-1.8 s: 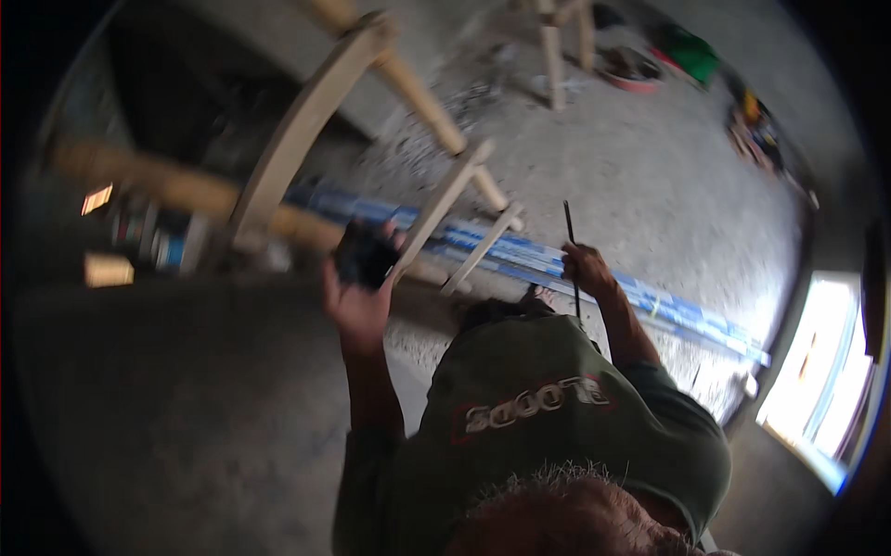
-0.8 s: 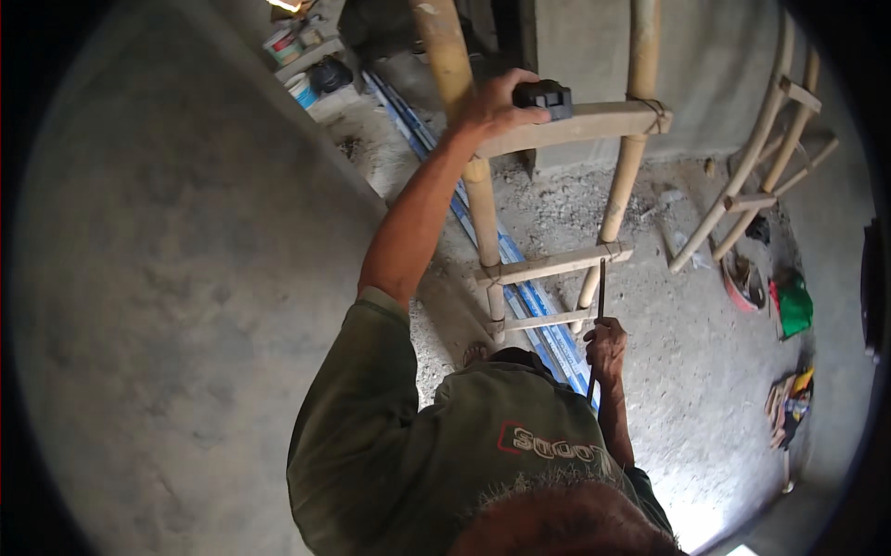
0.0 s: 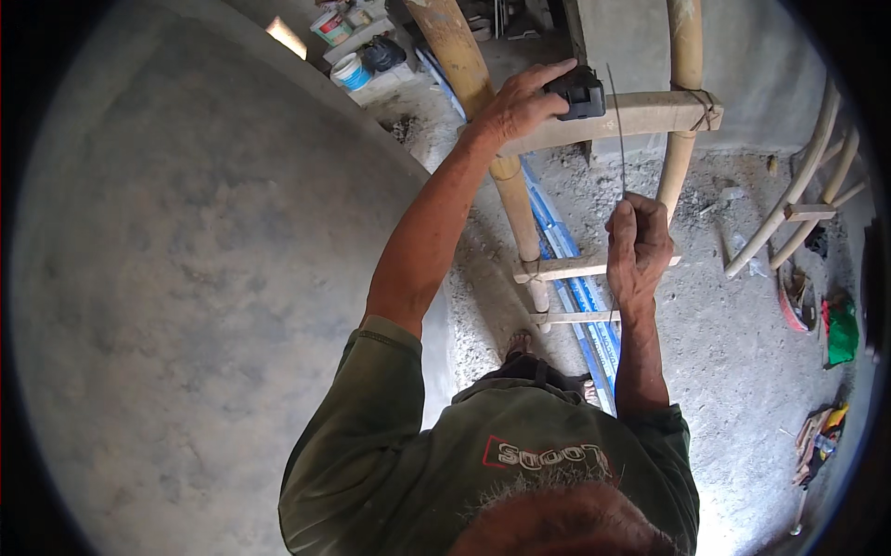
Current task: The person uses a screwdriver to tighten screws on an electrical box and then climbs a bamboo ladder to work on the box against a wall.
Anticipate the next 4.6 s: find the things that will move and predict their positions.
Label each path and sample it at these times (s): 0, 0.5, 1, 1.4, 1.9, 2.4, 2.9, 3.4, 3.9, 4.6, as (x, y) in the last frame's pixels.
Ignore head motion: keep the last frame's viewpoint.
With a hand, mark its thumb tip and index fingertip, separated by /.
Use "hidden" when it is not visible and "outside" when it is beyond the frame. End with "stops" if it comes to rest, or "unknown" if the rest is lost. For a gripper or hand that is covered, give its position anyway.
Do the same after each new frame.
black plastic electrical box: (575, 93) (569, 89) (578, 87) (586, 89) (590, 94) (585, 96) (596, 94) (588, 98) (586, 97) (576, 97)
hacksaw blade: (622, 192) (607, 184) (586, 141) (583, 139) (590, 148) (582, 161) (599, 116) (588, 158) (593, 172) (587, 155)
left hand: (569, 102)/(571, 62) (549, 62)/(559, 62) (563, 61)/(568, 63) (553, 62)/(562, 66) (549, 69)/(562, 69) (550, 65)/(556, 72) (560, 63)/(564, 66) (557, 60)/(567, 66) (566, 58)/(575, 61) (555, 63)/(569, 68)
right hand: (625, 201)/(624, 200) (602, 175)/(602, 185) (587, 130)/(586, 144) (583, 125)/(584, 139) (587, 135)/(592, 149) (580, 141)/(587, 153) (580, 117)/(591, 131) (584, 147)/(592, 159) stops

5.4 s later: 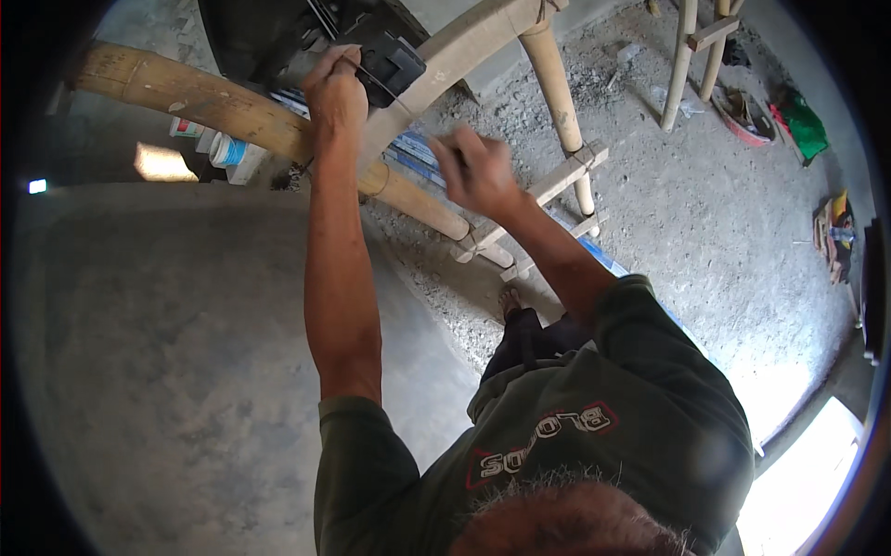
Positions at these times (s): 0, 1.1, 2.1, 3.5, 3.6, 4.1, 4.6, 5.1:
hacksaw blade: (437, 140) (403, 91) (432, 148) (424, 141) (433, 139) (425, 133) (435, 140) (401, 95)
left hand: (350, 49)/(359, 47) (353, 43)/(358, 44) (349, 41)/(355, 42) (373, 26)/(385, 33) (378, 21)/(391, 32) (367, 25)/(375, 45) (359, 28)/(362, 38) (349, 29)/(350, 42)
right hand: (434, 139)/(447, 146) (389, 85)/(404, 89) (420, 137)/(429, 142) (430, 148)/(438, 149) (432, 148)/(440, 149) (419, 137)/(429, 145) (429, 147)/(436, 150) (396, 100)/(406, 104)

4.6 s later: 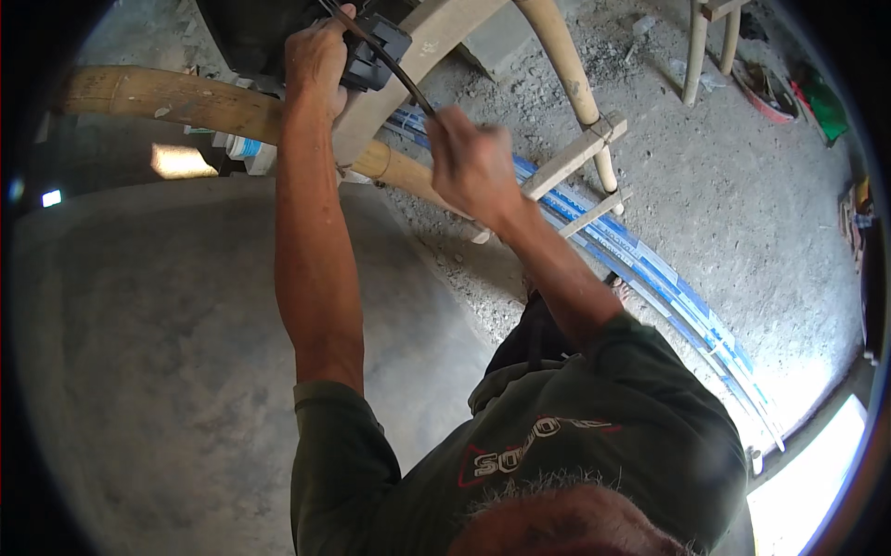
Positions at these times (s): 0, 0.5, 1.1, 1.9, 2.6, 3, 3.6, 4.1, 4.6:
hacksaw blade: (432, 114) (392, 69) (426, 116) (434, 112) (403, 63) (392, 55) (444, 108) (452, 103) (431, 93)
left hand: (345, 7)/(352, 17) (335, 9)/(339, 22) (330, 12)/(335, 23) (338, 11)/(357, 17) (344, 4)/(357, 11) (359, 3)/(368, 11) (339, 8)/(357, 15) (336, 7)/(349, 9) (340, 3)/(353, 5)
right hand: (425, 121)/(433, 124) (387, 75)/(398, 79) (426, 126)/(433, 128) (442, 132)/(428, 89) (433, 98)/(414, 62) (419, 88)/(401, 56) (443, 110)/(424, 78) (465, 123)/(447, 86) (433, 96)/(414, 68)

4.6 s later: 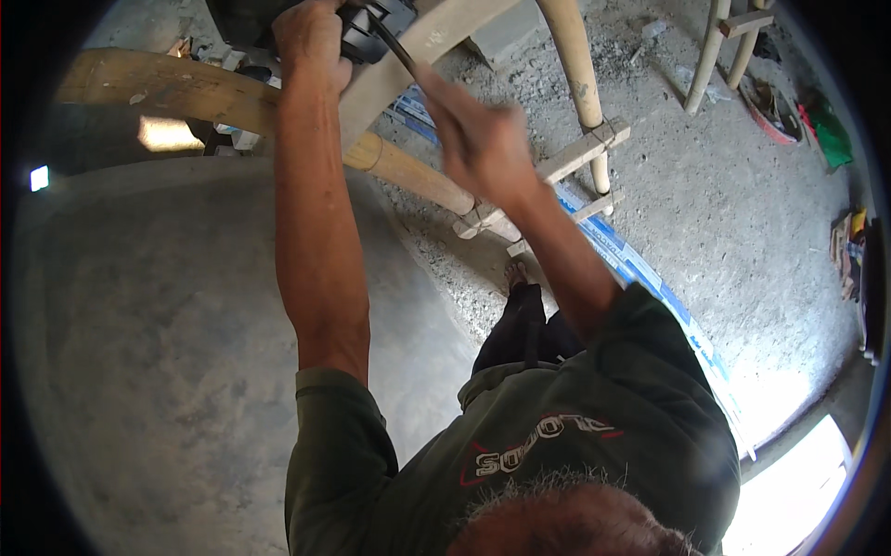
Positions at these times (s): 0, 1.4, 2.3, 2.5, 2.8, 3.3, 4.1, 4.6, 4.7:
black plastic electrical box: (374, 26) (380, 23) (367, 15) (374, 20) (384, 19) (385, 16) (390, 11) (416, 4) (417, 3)
hacksaw blade: (432, 92) (433, 92) (447, 93) (465, 113) (424, 75) (513, 191) (580, 183) (441, 39) (435, 38)
right hand: (433, 95)/(416, 63) (436, 101)/(421, 70) (454, 116)/(439, 84) (470, 123)/(451, 86) (435, 90)/(418, 55) (523, 204)/(517, 169) (574, 186)/(586, 185) (420, 40)/(442, 41) (420, 39)/(442, 41)

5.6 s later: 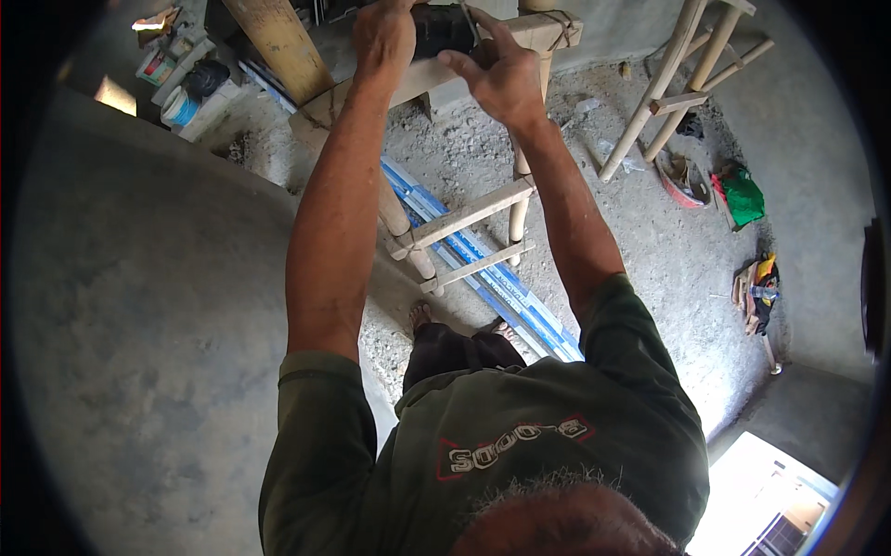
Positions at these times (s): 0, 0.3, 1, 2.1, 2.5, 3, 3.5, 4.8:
black plastic electrical box: (440, 31) (442, 24) (448, 21) (439, 5) (443, 7) (435, 9) (449, 4) (457, 7)
hacksaw blade: (480, 46) (479, 45) (475, 62) (452, 64) (453, 62) (458, 81) (470, 50) (486, 53)
right hand: (451, 51)/(479, 9) (436, 41)/(471, 13) (470, 59)/(477, 62) (445, 71)/(463, 41) (446, 71)/(464, 40) (459, 79)/(473, 47) (472, 41)/(476, 17) (482, 45)/(485, 22)

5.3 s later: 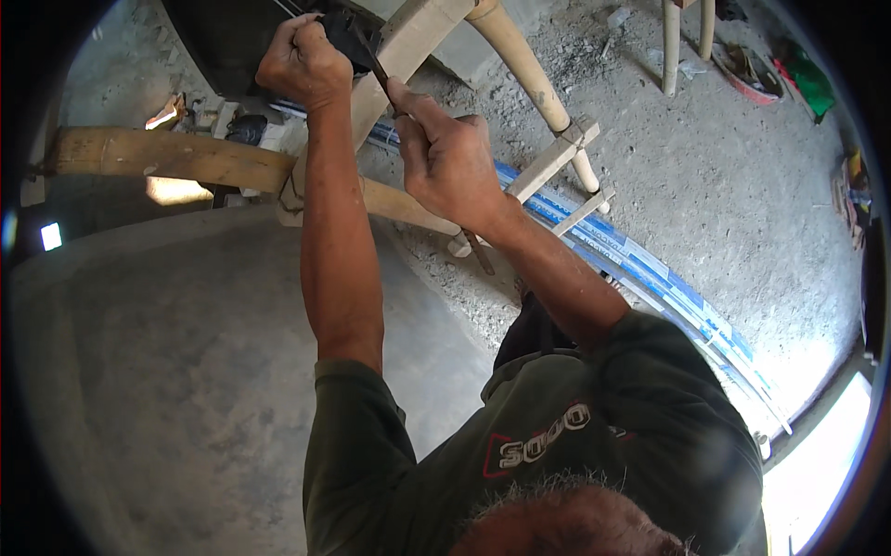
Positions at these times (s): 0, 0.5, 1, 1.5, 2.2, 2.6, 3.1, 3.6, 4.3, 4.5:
black plastic electrical box: (347, 43) (348, 29) (329, 40) (322, 146) (376, 192) (367, 146) (353, 55) (366, 51) (373, 48) (375, 48)
hacksaw blade: (405, 114) (390, 60) (553, 214) (580, 239) (486, 195) (461, 141) (437, 91) (398, 79) (389, 77) (408, 87)
left hand: (302, 21)/(310, 16) (314, 14)/(325, 6) (284, 32)/(302, 20) (231, 148)/(272, 90) (277, 231)/(306, 111) (325, 167)/(324, 87) (328, 55)/(320, 36) (325, 43)/(338, 36) stops
right hand: (394, 98)/(383, 62) (380, 56)/(372, 25) (551, 220)/(545, 178) (579, 241)/(580, 193) (432, 236)/(444, 154) (425, 152)/(426, 106) (432, 99)/(451, 97) (392, 84)/(407, 82) (383, 80)/(397, 81) (399, 88)/(415, 94)

